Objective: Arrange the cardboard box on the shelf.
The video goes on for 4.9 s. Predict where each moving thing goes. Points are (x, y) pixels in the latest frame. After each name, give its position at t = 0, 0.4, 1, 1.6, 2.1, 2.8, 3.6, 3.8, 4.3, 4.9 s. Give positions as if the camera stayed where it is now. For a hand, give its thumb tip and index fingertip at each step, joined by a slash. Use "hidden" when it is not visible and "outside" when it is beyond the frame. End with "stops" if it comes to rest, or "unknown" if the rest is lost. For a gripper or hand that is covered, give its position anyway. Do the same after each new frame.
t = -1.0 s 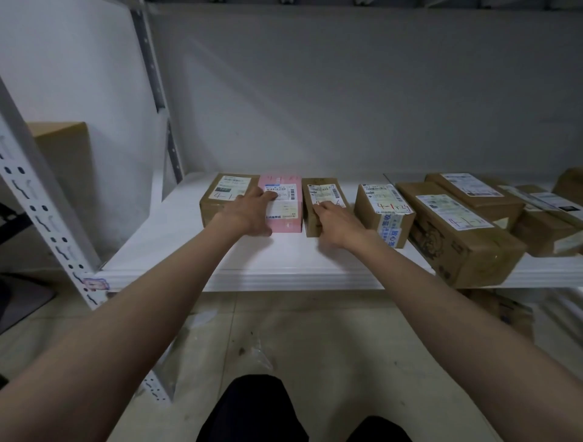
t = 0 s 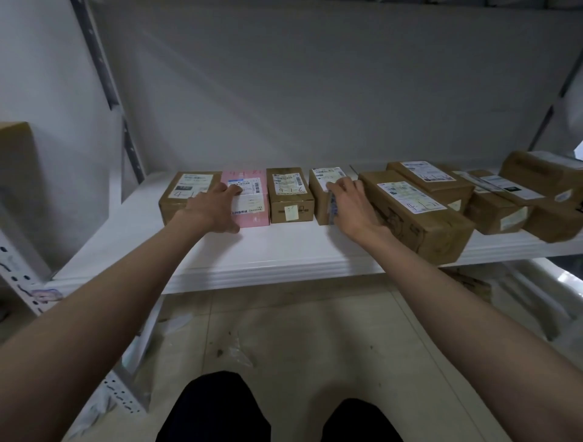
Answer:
long large brown box: (414, 214) (414, 214) (406, 210) (361, 179) (355, 172) (363, 179) stops
medium brown box with white label: (430, 184) (430, 184) (430, 184) (430, 184) (430, 183) (405, 176) stops
narrow brown box with tilted pale sticker: (490, 203) (490, 203) (490, 203) (490, 203) (490, 203) (451, 186) (433, 174) stops
slim brown box with black-and-white label: (528, 203) (528, 203) (528, 203) (528, 203) (528, 203) (528, 203) (528, 203) (528, 203) (523, 193) (491, 181)
left hand: (238, 231)/(238, 187) (242, 226)/(238, 188) (340, 220)/(340, 181) (339, 213)/(342, 176) (389, 188)/(383, 159) (441, 202)/(434, 173) (443, 204)/(427, 176) (445, 207)/(424, 177) (448, 205)/(425, 177) (455, 207)/(429, 175)
right hand: (343, 211)/(331, 181) (339, 203)/(329, 175) (443, 241)/(430, 207) (383, 206)/(370, 174) (417, 191)/(401, 164) (489, 215)/(467, 188) (457, 204)/(445, 180) (454, 208)/(445, 181) (519, 209)/(518, 186) (490, 216)/(480, 186)

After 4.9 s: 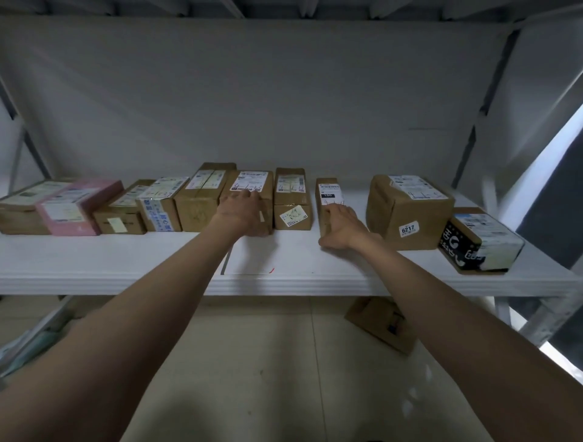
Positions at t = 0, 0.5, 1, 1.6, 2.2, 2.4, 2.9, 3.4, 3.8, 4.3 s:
slim brown box with black-and-white label: (332, 206) (320, 197) (326, 192) (326, 200) (322, 196) (321, 195) (324, 189) stops
tall brown box with 6217 sticker: (409, 211) (409, 211) (399, 211) (395, 207) (357, 194) (356, 193) (358, 188) (362, 194) stops
black-and-white printed box: (479, 241) (479, 241) (479, 241) (479, 241) (479, 241) (479, 241) (463, 235) (428, 221) (404, 207) (401, 202)
left hand: (270, 232)/(256, 196) (264, 238)/(254, 188) (352, 236)/(348, 189) (338, 230)/(333, 209) (326, 225)/(327, 204) (327, 226)/(327, 204) (402, 206)/(398, 172) (379, 218)/(384, 184) (374, 218)/(385, 183) (374, 224)/(388, 175)
right hand: (321, 244)/(327, 210) (323, 225)/(314, 189) (419, 218)/(424, 183) (409, 225)/(408, 190) (373, 210)/(369, 180) (369, 209)/(368, 176) (465, 225)/(493, 209) (445, 241)/(454, 214) (429, 229)/(424, 196) (423, 222)/(420, 186)

